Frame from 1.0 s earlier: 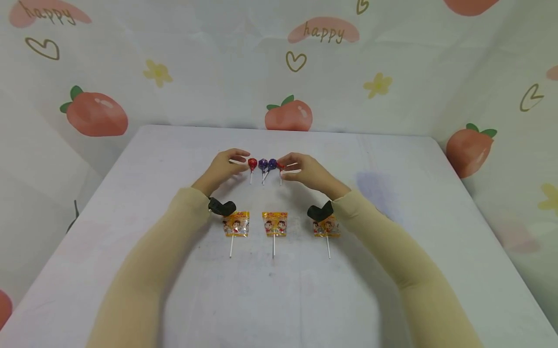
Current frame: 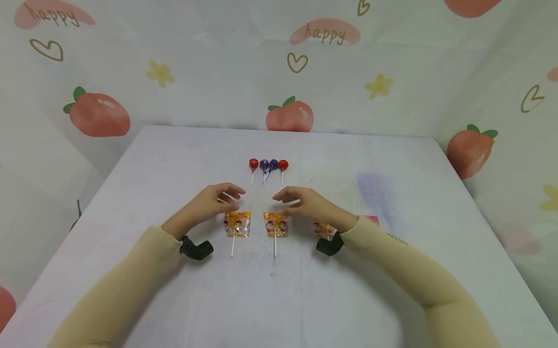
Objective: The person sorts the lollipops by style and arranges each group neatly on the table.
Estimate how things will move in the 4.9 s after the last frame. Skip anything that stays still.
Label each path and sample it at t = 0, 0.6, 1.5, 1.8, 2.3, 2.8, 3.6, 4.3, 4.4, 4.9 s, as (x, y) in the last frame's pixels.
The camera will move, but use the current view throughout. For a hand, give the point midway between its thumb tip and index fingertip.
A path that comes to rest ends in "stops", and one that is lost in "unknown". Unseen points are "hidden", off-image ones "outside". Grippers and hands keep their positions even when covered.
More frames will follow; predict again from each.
orange-wrapped flat lollipop: (237, 224) (237, 224) (238, 224) (238, 223) (238, 224) (238, 224) (239, 221) (238, 203) (240, 200) (244, 198)
left hand: (238, 200) (232, 212) (234, 219) (234, 220) (233, 220) (233, 219) (237, 218) (236, 195) (237, 193) (242, 193)
right hand: (274, 207) (273, 216) (269, 223) stops

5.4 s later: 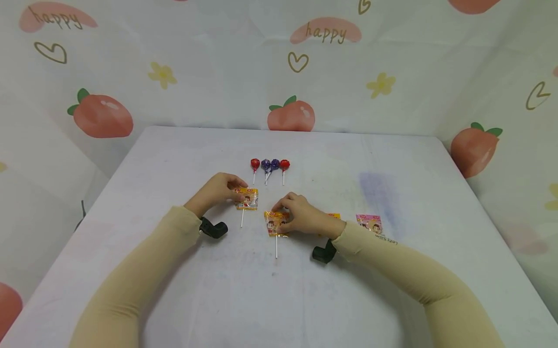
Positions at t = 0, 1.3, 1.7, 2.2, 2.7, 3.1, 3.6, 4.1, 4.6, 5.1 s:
orange-wrapped flat lollipop: hidden (275, 221) (271, 205) (265, 194) (268, 196) (268, 198) stops

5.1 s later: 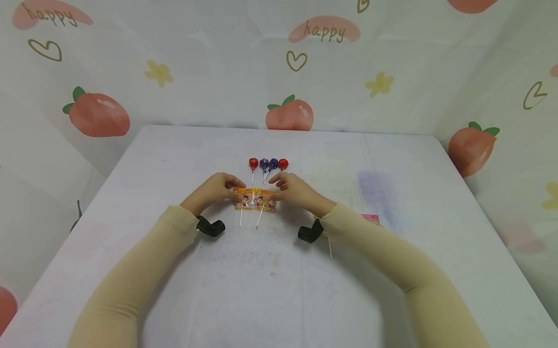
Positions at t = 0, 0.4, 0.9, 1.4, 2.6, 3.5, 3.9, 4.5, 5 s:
right hand: (265, 190) (277, 182) (304, 176) (325, 199) (323, 222) (323, 223) (323, 224) (323, 224) (327, 221)

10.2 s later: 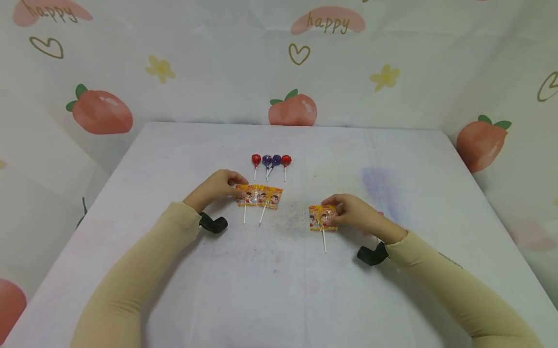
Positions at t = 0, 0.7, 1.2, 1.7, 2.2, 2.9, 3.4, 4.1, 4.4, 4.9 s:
orange-wrapped flat lollipop: (323, 217) (318, 213) (310, 198) (296, 197) stops
right hand: (322, 215) (316, 210) (309, 195) (295, 193) (292, 194) (293, 196) (293, 196) (307, 188) (330, 183) (365, 188)

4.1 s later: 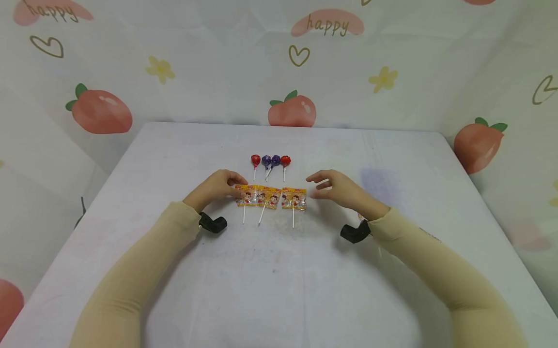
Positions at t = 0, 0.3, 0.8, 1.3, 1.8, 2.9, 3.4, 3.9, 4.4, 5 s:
pink-wrapped flat lollipop: (373, 220) (373, 220) (373, 220) (373, 220) (374, 224) (375, 219) (370, 213) (357, 202) (341, 193) (325, 194)
right hand: (307, 188) (329, 183) (364, 188) (380, 208) (377, 223) (376, 219) (370, 210) (358, 198) (342, 189) (325, 191)

